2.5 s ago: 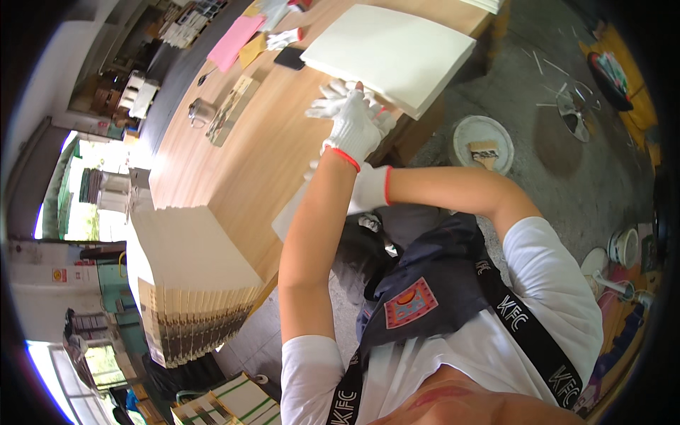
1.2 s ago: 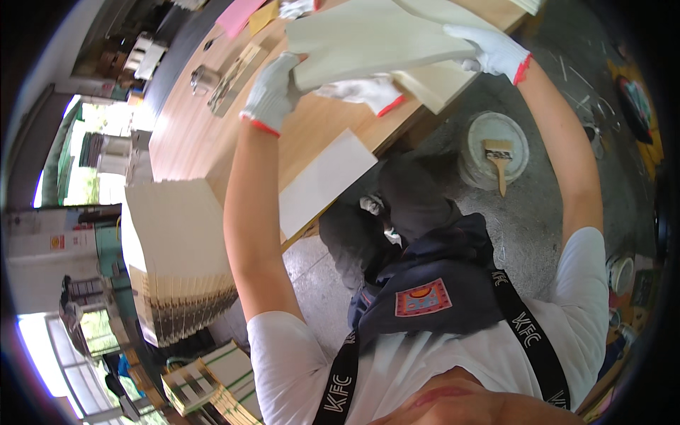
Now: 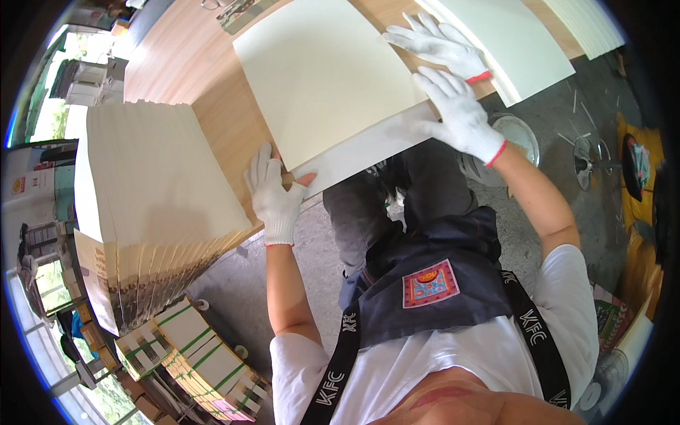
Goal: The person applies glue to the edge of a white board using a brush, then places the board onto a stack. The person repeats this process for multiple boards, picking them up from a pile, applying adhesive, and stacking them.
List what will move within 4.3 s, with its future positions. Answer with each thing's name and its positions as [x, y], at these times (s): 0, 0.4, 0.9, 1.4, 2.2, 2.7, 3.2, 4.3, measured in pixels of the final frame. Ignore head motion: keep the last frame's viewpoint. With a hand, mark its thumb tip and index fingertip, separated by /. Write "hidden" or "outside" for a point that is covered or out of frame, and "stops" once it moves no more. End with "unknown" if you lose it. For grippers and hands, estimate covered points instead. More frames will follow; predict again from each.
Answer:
left hand: [309, 175]/[278, 155] [310, 177]/[277, 151] [309, 173]/[278, 150] [315, 182]/[280, 158] [332, 181]/[312, 141] [338, 179]/[327, 138] [313, 145]/[314, 138] [310, 138]/[304, 104]
right hand: [414, 123]/[419, 74] [407, 124]/[420, 71] [407, 123]/[420, 68] [408, 132]/[422, 72] [406, 128]/[420, 69] [413, 103]/[412, 73] [383, 111]/[414, 99] [379, 96]/[385, 91]

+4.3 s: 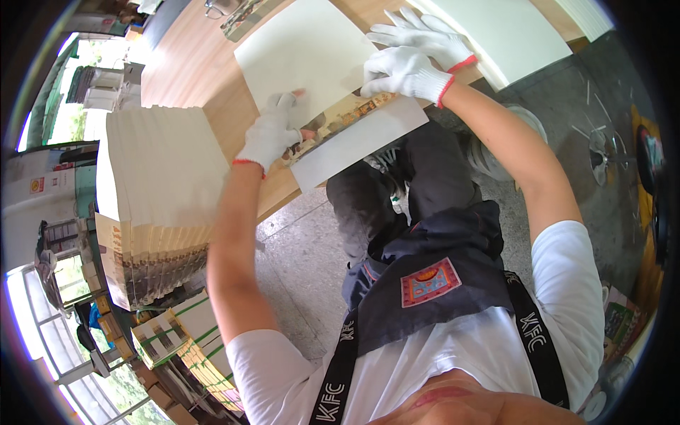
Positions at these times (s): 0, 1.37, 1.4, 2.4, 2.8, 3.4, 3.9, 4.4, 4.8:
cream paper sheaf with printed underside: [313, 68] [313, 61] [314, 60] [300, 67] [308, 69] [309, 61] [245, 65] [83, 199] [100, 181]
loose white glove with red cuff: [427, 39] [288, 169] [312, 148] [370, 113] [406, 36] [413, 30] stops
left hand: [308, 134]/[302, 103] [344, 111]/[361, 85] [339, 112]/[357, 87] [322, 109]/[363, 94] [365, 143]/[361, 114] [277, 129]/[282, 123] [191, 107]/[191, 97] [99, 288]/[103, 277] [113, 289]/[98, 295]
right hand: [368, 91]/[376, 86] [319, 152]/[309, 148] [335, 142]/[325, 138] [392, 109]/[383, 99] [396, 63]/[378, 41] [378, 54]/[371, 21] [321, 38]/[317, 42] [93, 148]/[105, 137] [127, 151]/[157, 140]

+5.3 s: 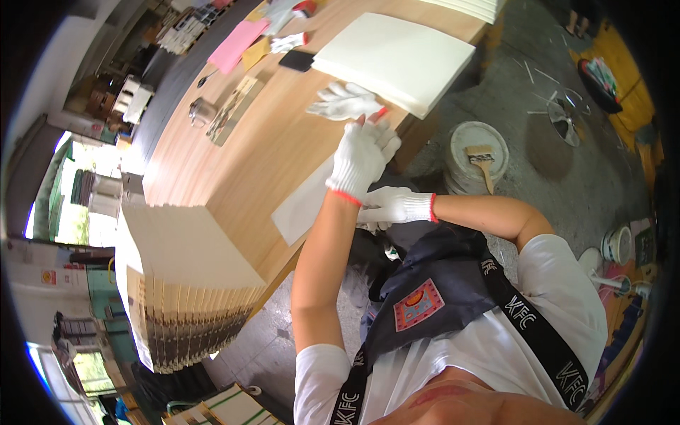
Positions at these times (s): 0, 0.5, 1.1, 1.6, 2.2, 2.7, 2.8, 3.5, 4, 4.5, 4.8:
cream paper sheaf with printed underside: [395, 60] [412, 55] [388, 38] [314, 104] [287, 154] [283, 155] [285, 159] stops
left hand: [357, 118]/[376, 116] [386, 88]/[400, 93] [360, 61]/[377, 59] [264, 150]/[266, 136] [268, 203]/[266, 200] [305, 231]/[277, 219] [308, 233]/[281, 222] [308, 234]/[280, 224] [307, 234]/[278, 225] [308, 233]/[276, 221] [306, 232]/[275, 220]
right hand: [356, 217]/[369, 222] [397, 184]/[396, 193] [454, 43]/[436, 54] [380, 77]/[371, 76] [338, 135]/[344, 132] [364, 172]/[360, 125] stops

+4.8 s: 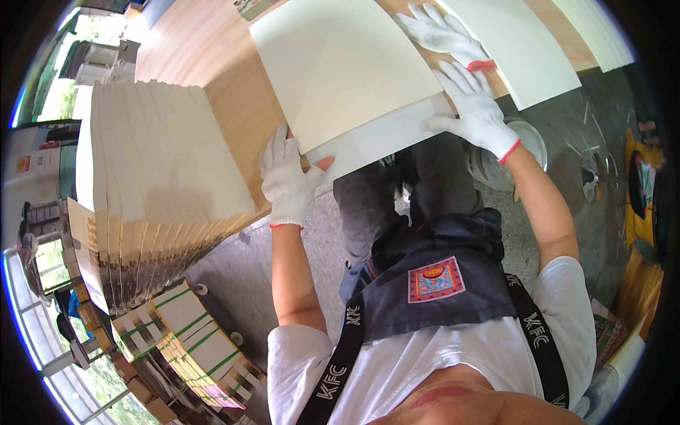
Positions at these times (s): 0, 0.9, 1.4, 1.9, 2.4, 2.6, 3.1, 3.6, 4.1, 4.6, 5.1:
cream paper sheaf with printed underside: [340, 67] [339, 55] [335, 55] [339, 54] [343, 53] [335, 51] [353, 50] [348, 50] [333, 52] [342, 53] [295, 44]
loose white glove with red cuff: [446, 36] [446, 36] [446, 36] [446, 36] [435, 30] [416, 89] [293, 168] [341, 132] [425, 33] [443, 31] [443, 31]
left hand: [327, 159]/[292, 132] [343, 149]/[347, 124] [323, 121]/[314, 123] [333, 118]/[353, 83] [331, 109]/[391, 97] [332, 104]/[381, 97] [400, 106]/[376, 76] [372, 105]/[372, 83] [369, 112]/[395, 94] [305, 130]/[312, 125] [243, 71]/[248, 65]
right hand: [427, 123]/[441, 67] [401, 95]/[414, 88] [396, 86]/[405, 82] [393, 85]/[406, 77] [432, 33]/[429, 17] [434, 89]/[420, 77] [310, 158]/[302, 149] [365, 136]/[357, 125] [424, 65]/[419, 52] [418, 61]/[403, 24] [375, 36]/[366, 36]

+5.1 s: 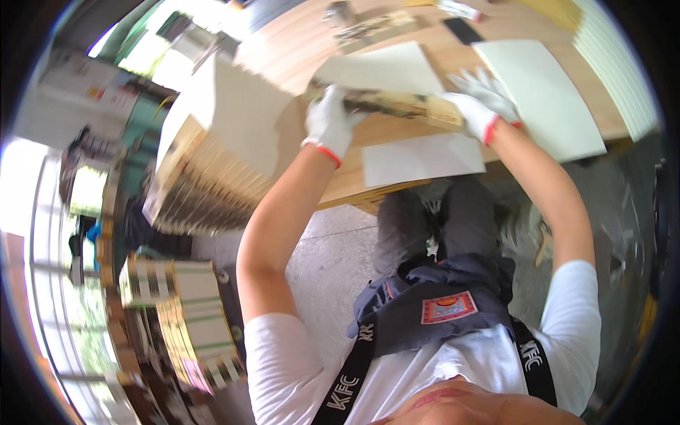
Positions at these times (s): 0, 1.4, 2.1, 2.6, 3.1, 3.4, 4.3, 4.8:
cream paper sheaf with printed underside: [380, 83] [193, 100] stops
cream paper sheaf with printed underside: [547, 96] [547, 96] [564, 99] [531, 94] [413, 101] stops
left hand: [341, 89]/[345, 87] [374, 130]/[362, 95] [536, 108]/[537, 118] [488, 75]/[490, 74] [358, 128]/[361, 122] [368, 133]/[367, 135] [383, 178]/[365, 155] [382, 177]/[364, 150]
right hand: [439, 91]/[435, 90] [359, 147]/[361, 149] [588, 162]/[572, 162] [573, 140]/[563, 135] [472, 110]/[478, 114] [474, 120]/[479, 126] [467, 159]/[486, 119] [466, 160]/[488, 119]

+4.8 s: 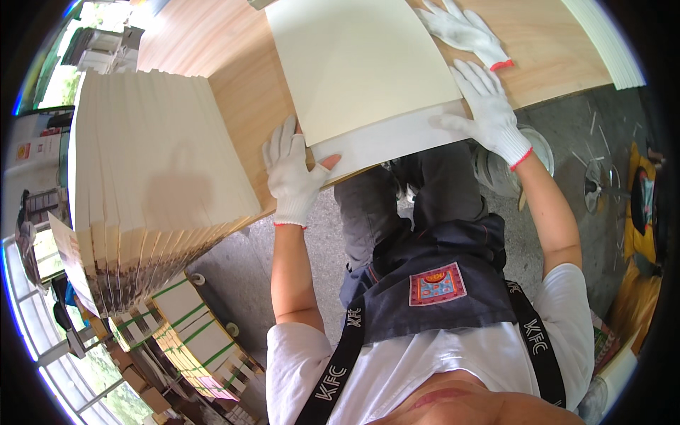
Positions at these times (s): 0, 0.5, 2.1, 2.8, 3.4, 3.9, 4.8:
cream paper sheaf with printed underside: [359, 60] [368, 54] [366, 44] [380, 47] [364, 38] [372, 47] [366, 53]
loose white glove with red cuff: [467, 33] [467, 33] [467, 33] [467, 33] [436, 84] [302, 159] [471, 50]
left hand: [335, 156]/[304, 128] [333, 157]/[300, 127] [332, 118]/[324, 118] [331, 115]/[365, 81] [333, 107]/[388, 95] [418, 99]/[390, 86] [346, 103]/[385, 92]

